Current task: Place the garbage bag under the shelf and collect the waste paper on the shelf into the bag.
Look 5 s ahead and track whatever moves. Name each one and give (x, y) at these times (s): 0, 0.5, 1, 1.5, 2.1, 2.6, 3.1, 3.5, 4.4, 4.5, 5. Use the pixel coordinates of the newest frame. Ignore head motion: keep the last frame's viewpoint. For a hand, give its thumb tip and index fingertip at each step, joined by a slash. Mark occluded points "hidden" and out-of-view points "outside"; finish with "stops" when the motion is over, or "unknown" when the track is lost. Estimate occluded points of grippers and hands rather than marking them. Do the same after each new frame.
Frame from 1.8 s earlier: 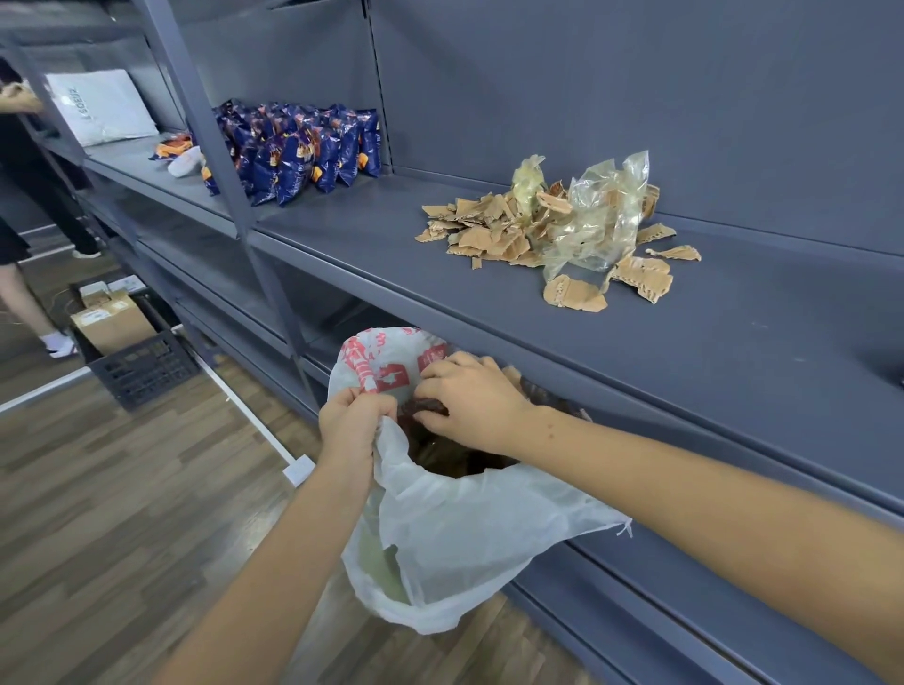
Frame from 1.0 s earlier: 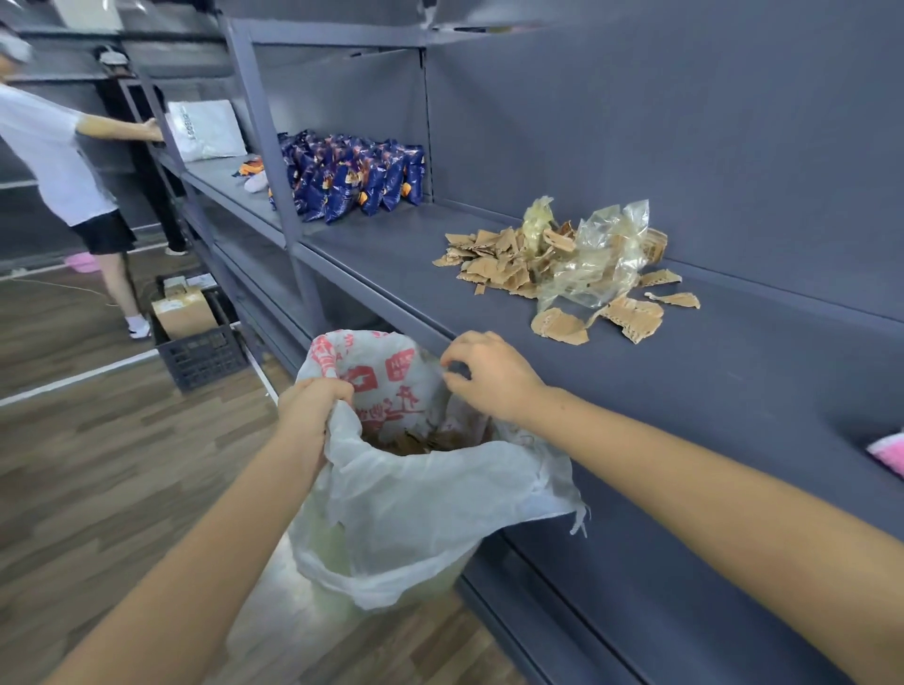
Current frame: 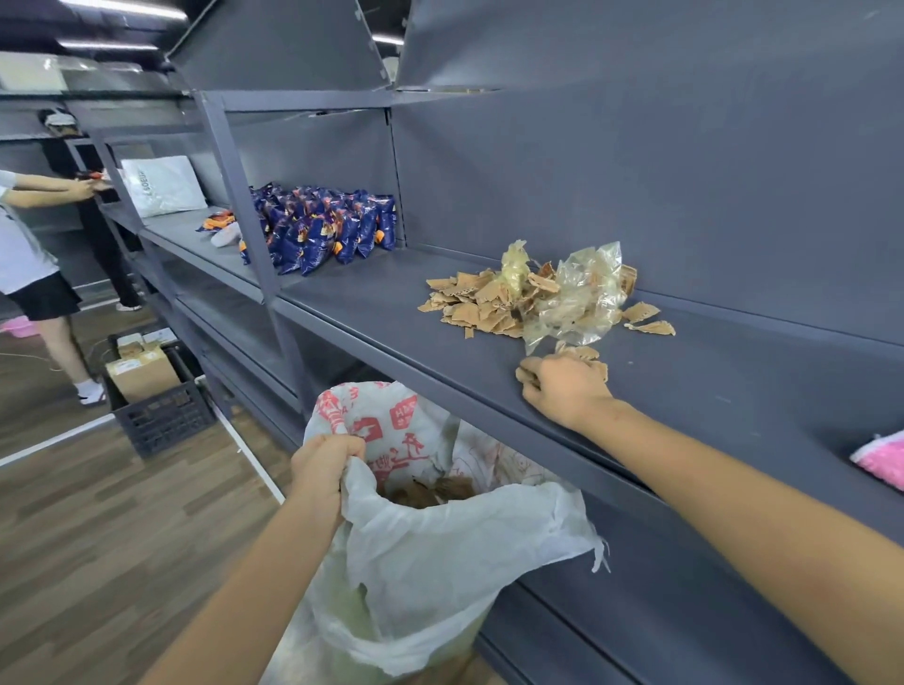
bin lined with white garbage bag: (438, 525) (438, 538) (441, 528) (443, 513) (456, 508) (455, 512) (455, 515) (455, 518) (460, 529) (459, 527) (463, 521)
handful of torn cardboard scraps: (582, 364) (491, 391) (440, 418) hidden hidden hidden hidden hidden hidden hidden hidden
crumpled clear plastic with cardboard scraps: (579, 297) (579, 297) (579, 297) (579, 297) (579, 291) (581, 303) (589, 322) (527, 357) (447, 399) (456, 406) (428, 426)
left hand: (360, 458)/(347, 449) (370, 455)/(352, 451) (368, 463)/(372, 456) (372, 457)/(361, 452) (378, 451)/(383, 441) (382, 459)/(380, 448) (386, 461)/(384, 449) (388, 459)/(377, 447) (392, 456)/(390, 447) (390, 465)/(387, 450) (394, 464)/(389, 451)
right hand: (528, 377)/(530, 385) (470, 428)/(443, 407) (427, 461)/(413, 452) (486, 348)/(484, 294) (515, 336)/(513, 299) (544, 342)/(534, 328) (550, 364)/(547, 359) (495, 408)/(475, 387) (441, 463)/(399, 444) (441, 450)/(434, 464) (433, 465)/(420, 456)

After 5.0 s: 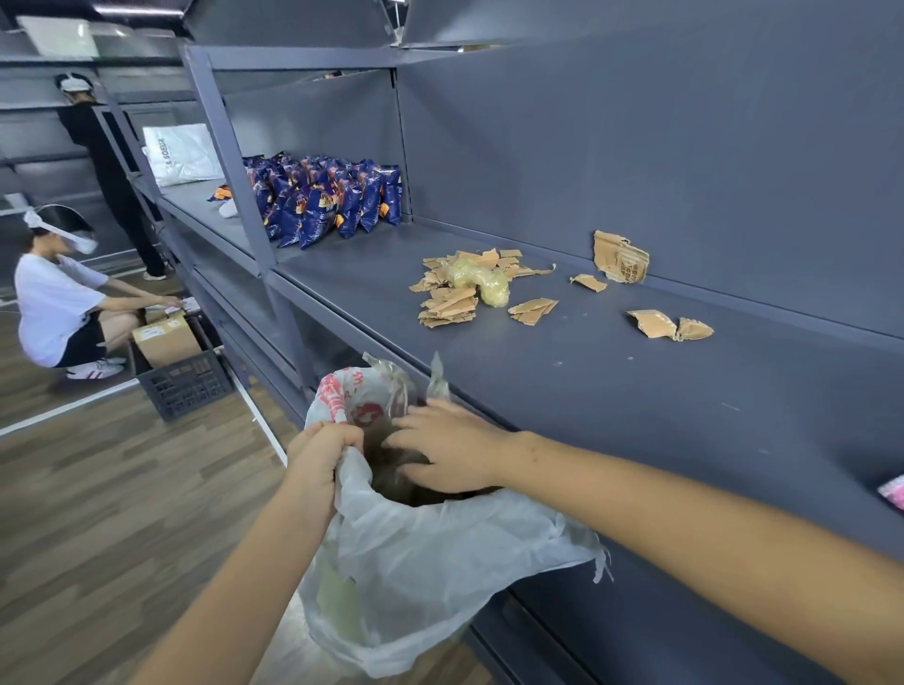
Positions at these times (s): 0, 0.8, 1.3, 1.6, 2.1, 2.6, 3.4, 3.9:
bin lined with white garbage bag: (427, 523) (428, 517) (440, 512) (434, 503) (437, 506) (431, 522) (421, 530) (401, 540)
crumpled clear plastic with cardboard scraps: (403, 417) (417, 464) stops
handful of torn cardboard scraps: (634, 290) (634, 290) (623, 279) (604, 272) (569, 291) (525, 341) (404, 409) hidden
left hand: (357, 457)/(352, 443) (356, 453)/(353, 436) (366, 450)/(362, 432) (365, 450)/(360, 434) (367, 448)/(363, 435) (362, 458)/(363, 438) (350, 464)/(347, 448) (321, 478)/(323, 461)
right hand: (397, 461)/(388, 449) (550, 319)/(578, 285) (561, 306)/(596, 279) (545, 295)/(568, 277) (530, 313)/(525, 310) (509, 354)/(503, 364) (449, 437)/(420, 430) (375, 465)/(368, 458)

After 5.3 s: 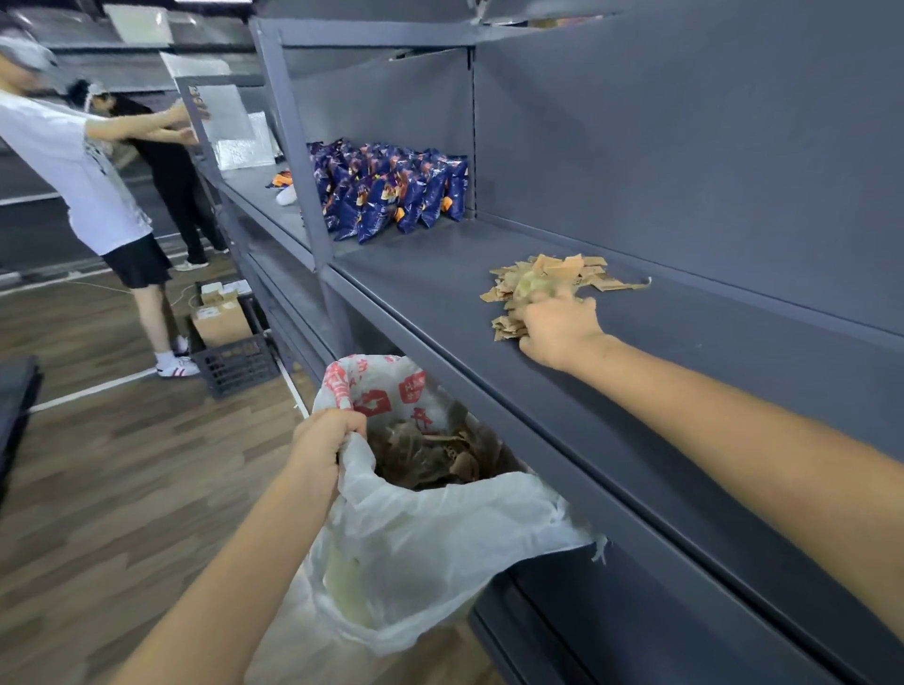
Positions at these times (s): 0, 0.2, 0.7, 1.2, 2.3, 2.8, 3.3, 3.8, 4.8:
bin lined with white garbage bag: (431, 503) (435, 500) (419, 490) (394, 491) (406, 476) (411, 467) (402, 473) stops
yellowish tape wad with cardboard scraps: (528, 297) (500, 300) (408, 343) (363, 405) (427, 405) (427, 405) (427, 405) hidden hidden
handful of torn cardboard scraps: hidden (531, 277) (531, 277) (531, 277) (510, 284) (509, 297) (462, 329) (428, 356) (377, 425)
left hand: (361, 443)/(351, 431) (365, 437)/(351, 425) (344, 426)/(338, 412) (318, 430)/(318, 416) (331, 423)/(331, 408) (338, 417)/(337, 404) (340, 418)/(341, 405) (342, 419)/(340, 404) (335, 415)/(339, 405)
right hand: (531, 333)/(519, 318) (505, 333)/(489, 320) (431, 388)/(404, 377) (378, 444)/(359, 426) (483, 299)/(499, 250) (483, 299)/(484, 293) (445, 332)/(430, 330) (412, 392)/(384, 377) (359, 410)/(367, 380)

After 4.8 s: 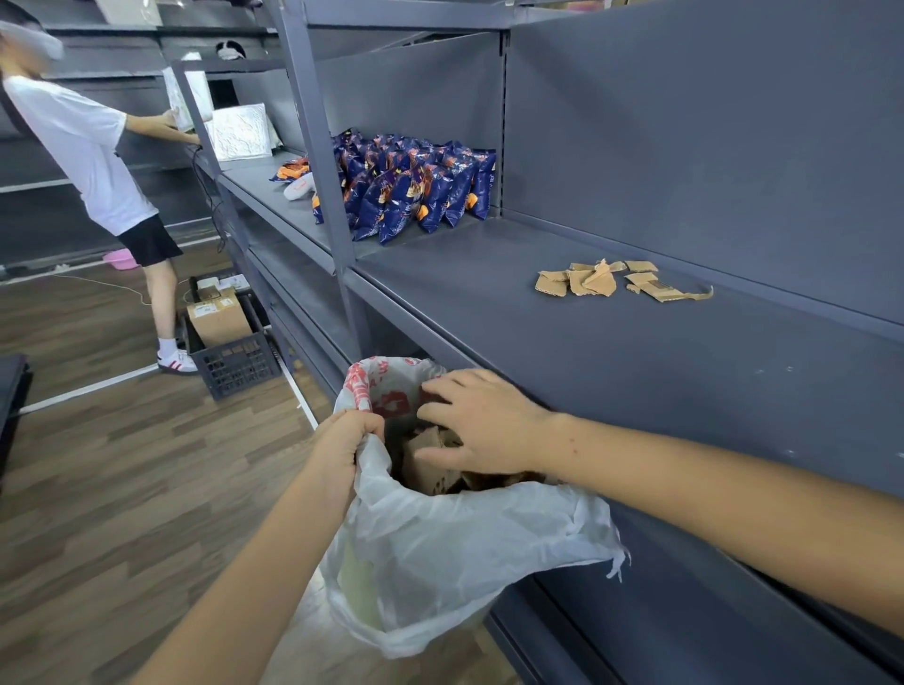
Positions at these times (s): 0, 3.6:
handful of torn cardboard scraps: (621, 281) (434, 447)
left hand: (377, 444)/(377, 431) (367, 416)/(368, 415)
right hand: (413, 445)/(415, 407) (393, 408)/(381, 381)

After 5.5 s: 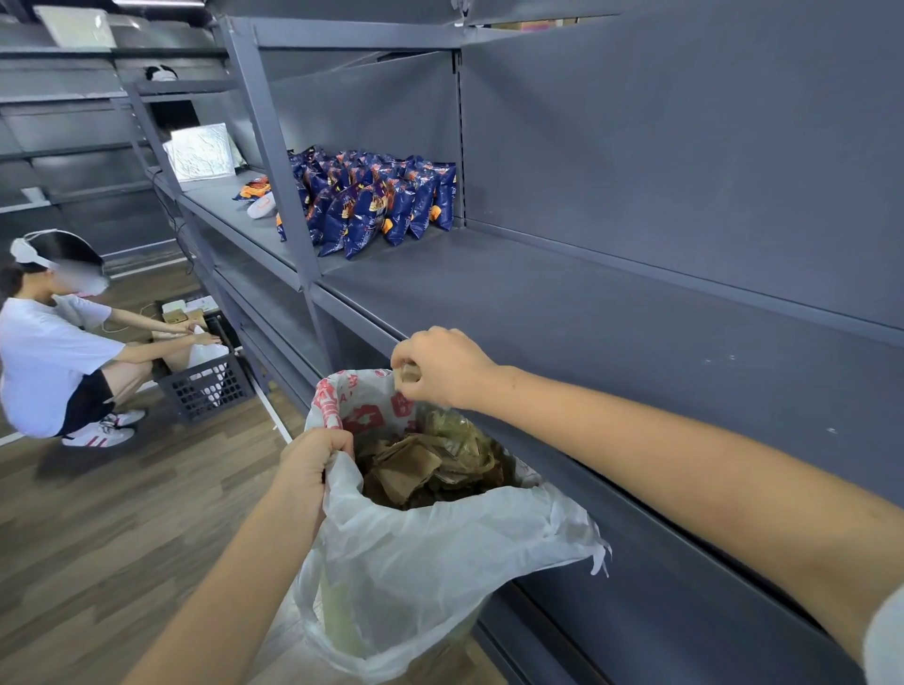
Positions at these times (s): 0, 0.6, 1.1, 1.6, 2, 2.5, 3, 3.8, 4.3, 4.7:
bin lined with white garbage bag: (441, 523) (439, 525) (437, 526) (431, 529) (423, 534) (380, 544) (311, 566) outside outside outside
small cardboard piece: (410, 371) (385, 420) (386, 453) (381, 476) hidden hidden hidden hidden hidden hidden
right hand: (404, 366)/(394, 366) (375, 413)/(367, 404) (373, 453)/(372, 435) (379, 474)/(399, 475) (388, 404)/(385, 401) (395, 429)/(422, 381) (390, 440)/(398, 394) (370, 486)/(392, 455) (373, 650)/(391, 602) outside/(425, 653)

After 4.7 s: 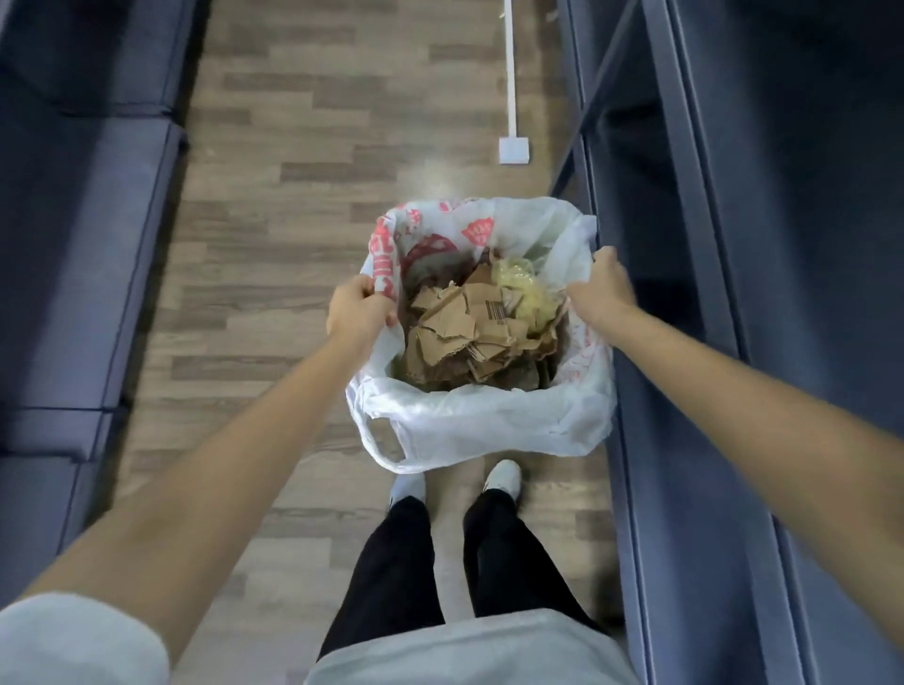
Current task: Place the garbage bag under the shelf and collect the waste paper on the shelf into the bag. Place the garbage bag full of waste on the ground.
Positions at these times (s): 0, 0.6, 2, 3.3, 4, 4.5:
bin lined with white garbage bag: (483, 332) (489, 359) (487, 370) (511, 360) stops
left hand: (384, 321)/(390, 305) (427, 356)/(428, 353) (439, 370)/(432, 363) (528, 197)/(489, 145) outside unknown
right hand: (576, 282)/(596, 260) (548, 341)/(562, 329) (532, 354)/(546, 338) (521, 154)/(535, 120) outside unknown

